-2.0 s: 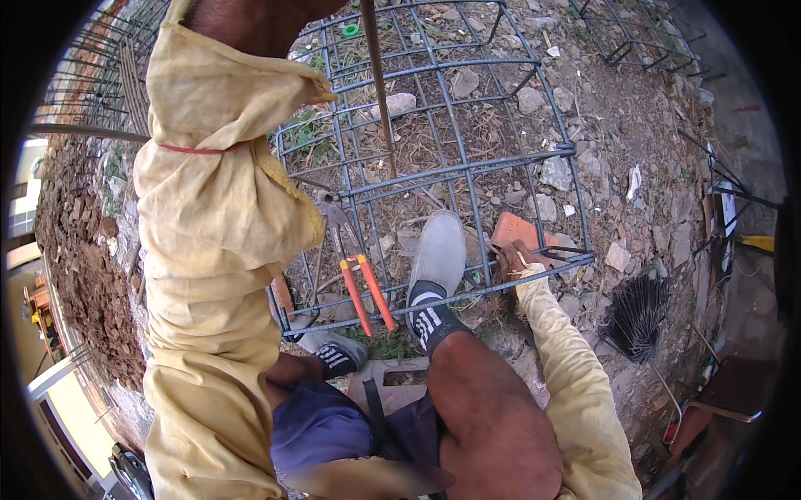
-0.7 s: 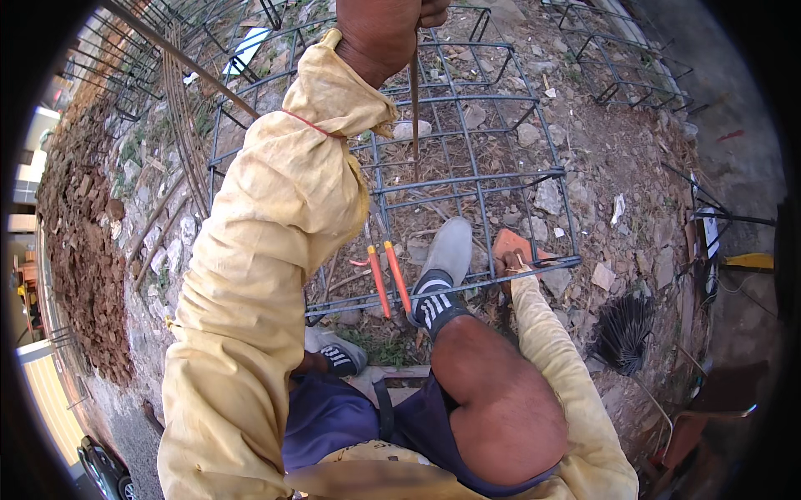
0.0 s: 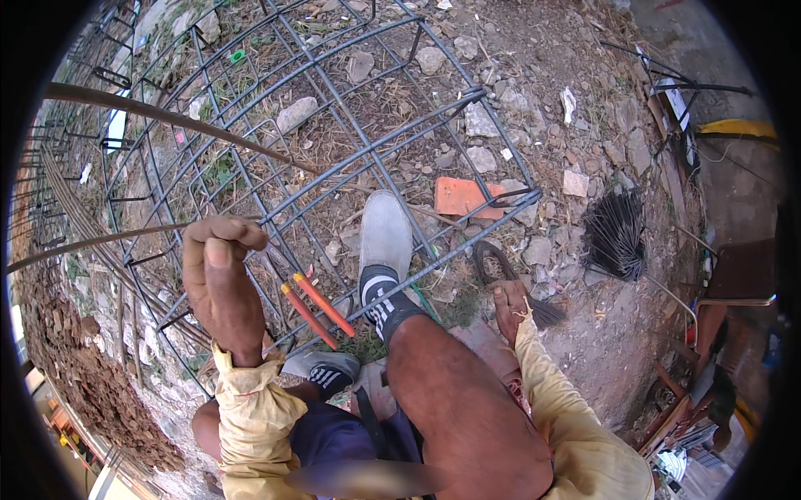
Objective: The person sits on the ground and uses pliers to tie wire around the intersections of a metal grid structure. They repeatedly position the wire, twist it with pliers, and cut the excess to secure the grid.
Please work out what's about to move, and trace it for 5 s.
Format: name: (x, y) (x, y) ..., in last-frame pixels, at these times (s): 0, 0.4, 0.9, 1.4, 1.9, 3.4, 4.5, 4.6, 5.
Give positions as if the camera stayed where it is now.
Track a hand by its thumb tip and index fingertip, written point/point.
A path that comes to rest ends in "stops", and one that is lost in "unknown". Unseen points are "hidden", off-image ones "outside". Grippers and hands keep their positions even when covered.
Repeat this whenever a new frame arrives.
left hand: (214, 247)/(236, 222) (414, 251)/(407, 246) (460, 244)/(453, 253) (461, 228)/(457, 235) (440, 212)/(436, 212) (459, 243)/(461, 239) (439, 229)/(441, 225) (438, 229)/(442, 227) (438, 241)/(444, 236)
right hand: (496, 291)/(497, 282) (491, 293)/(484, 300) (465, 301)/(461, 307) (454, 267)/(444, 266) (476, 258)/(467, 261) (467, 225)/(461, 232) (476, 230)/(473, 236) (467, 232)/(465, 236) (459, 244)/(456, 236)

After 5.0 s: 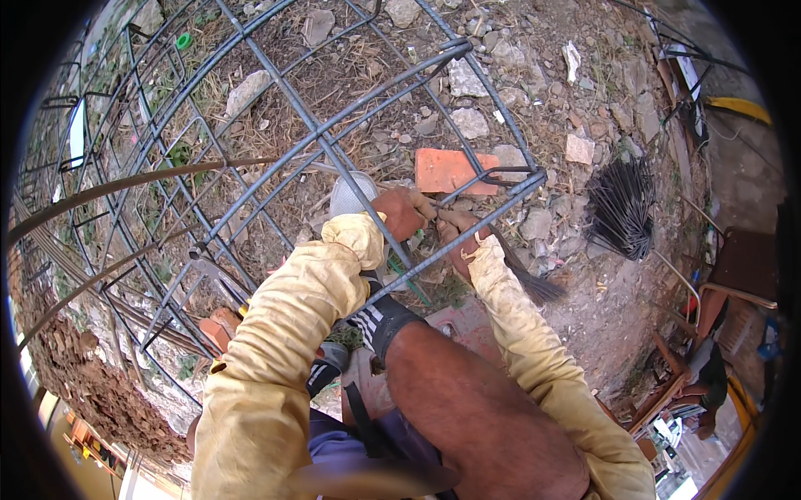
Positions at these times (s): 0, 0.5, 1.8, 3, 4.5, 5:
left hand: (420, 222)/(428, 215) (417, 233)/(419, 225) (399, 228)/(394, 217) (428, 209)/(421, 209) (439, 199)/(441, 199) (416, 197)/(415, 181)
right hand: (444, 226)/(441, 215) (440, 232)/(439, 216) (424, 219)/(419, 216) (432, 226)/(431, 214) (459, 216)/(464, 214) (451, 243)/(453, 239)

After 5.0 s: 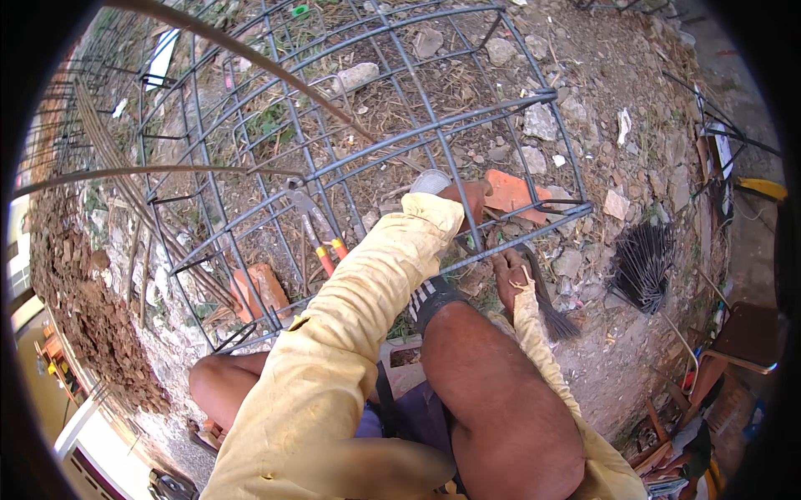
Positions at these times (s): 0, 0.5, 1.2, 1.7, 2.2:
orange-handled pliers: (325, 242) (329, 253) (538, 250) (534, 272) (485, 254)
long rusty rebar rod: (257, 59) (257, 59) (257, 59) (271, 58) (274, 75)
left hand: (480, 208)/(480, 195) (334, 296)/(338, 272) unknown
right hand: (500, 253)/(501, 253) (341, 273)/(360, 231) (520, 279)/(530, 259) (530, 281)/(532, 275) (480, 265)/(481, 273)

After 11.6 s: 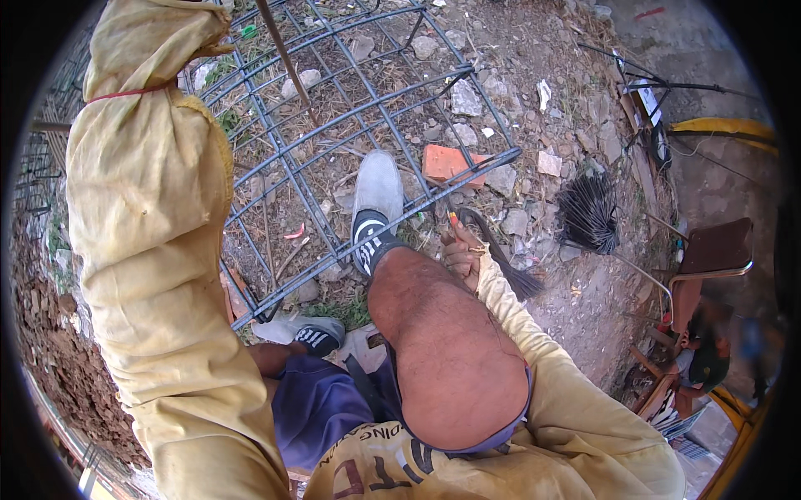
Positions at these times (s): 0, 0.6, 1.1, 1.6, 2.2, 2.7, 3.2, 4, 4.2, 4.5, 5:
orange-handled pliers: (451, 219) (446, 227) (441, 227) (441, 226) (440, 234) (460, 248) hidden hidden hidden hidden hidden
long rusty rebar rod: (50, 126) (50, 126) (50, 126) (50, 126) (50, 126) (50, 126) (50, 126) (50, 126) (50, 126) (50, 126) (110, 99)
right hand: (458, 221)/(448, 229) (464, 230)/(438, 239) (462, 235)/(443, 238) (466, 243)/(454, 249) (443, 265)/(440, 271) (478, 271)/(480, 272) (466, 344)/(567, 174) (455, 211)/outside (468, 166)/(467, 129) (528, 206)/(521, 196) (529, 269)/(528, 272)

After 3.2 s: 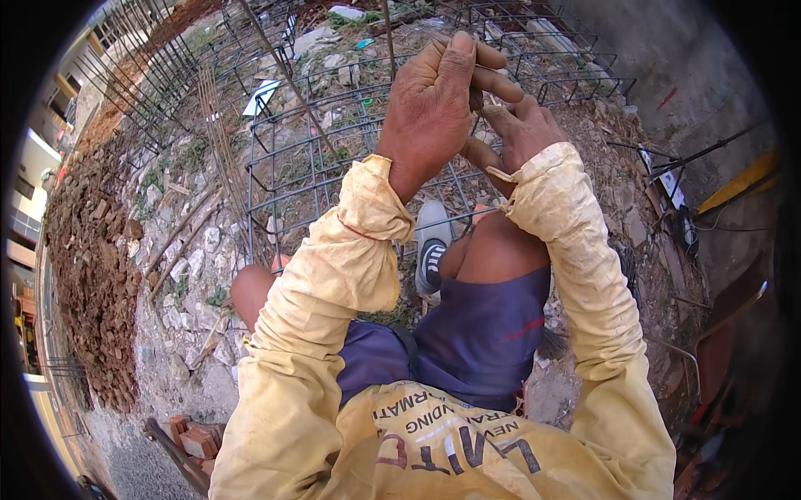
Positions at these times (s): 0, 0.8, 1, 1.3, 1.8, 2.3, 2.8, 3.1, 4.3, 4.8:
long rusty rebar rod: (389, 37) (389, 37) (389, 37) (389, 37) (389, 37) (389, 37) (389, 37) (389, 37) (396, 76) (393, 79)
long rusty rebar rod: (285, 75) (285, 75) (285, 75) (285, 75) (295, 84) (320, 88) (317, 90) (313, 88) (307, 110) (308, 120)
left hand: (464, 42)/(492, 70) (450, 55)/(469, 69) (471, 123)/(478, 129) (481, 204)/(480, 204) (245, 21)/(267, 22) (290, 7)/(304, 20) (280, 6)/(311, 17) (292, 57)/(322, 63) (345, 141)/(344, 151) (340, 144)/(342, 150)
right hand: (464, 157)/(482, 101) (452, 94)/(459, 60) (481, 146)/(483, 137) (536, 218)/(533, 215) (552, 316)/(552, 320) (547, 308)/(548, 313) (544, 299)/(545, 303) (541, 308)/(542, 313) (401, 104)/(415, 103) (403, 105)/(413, 103)

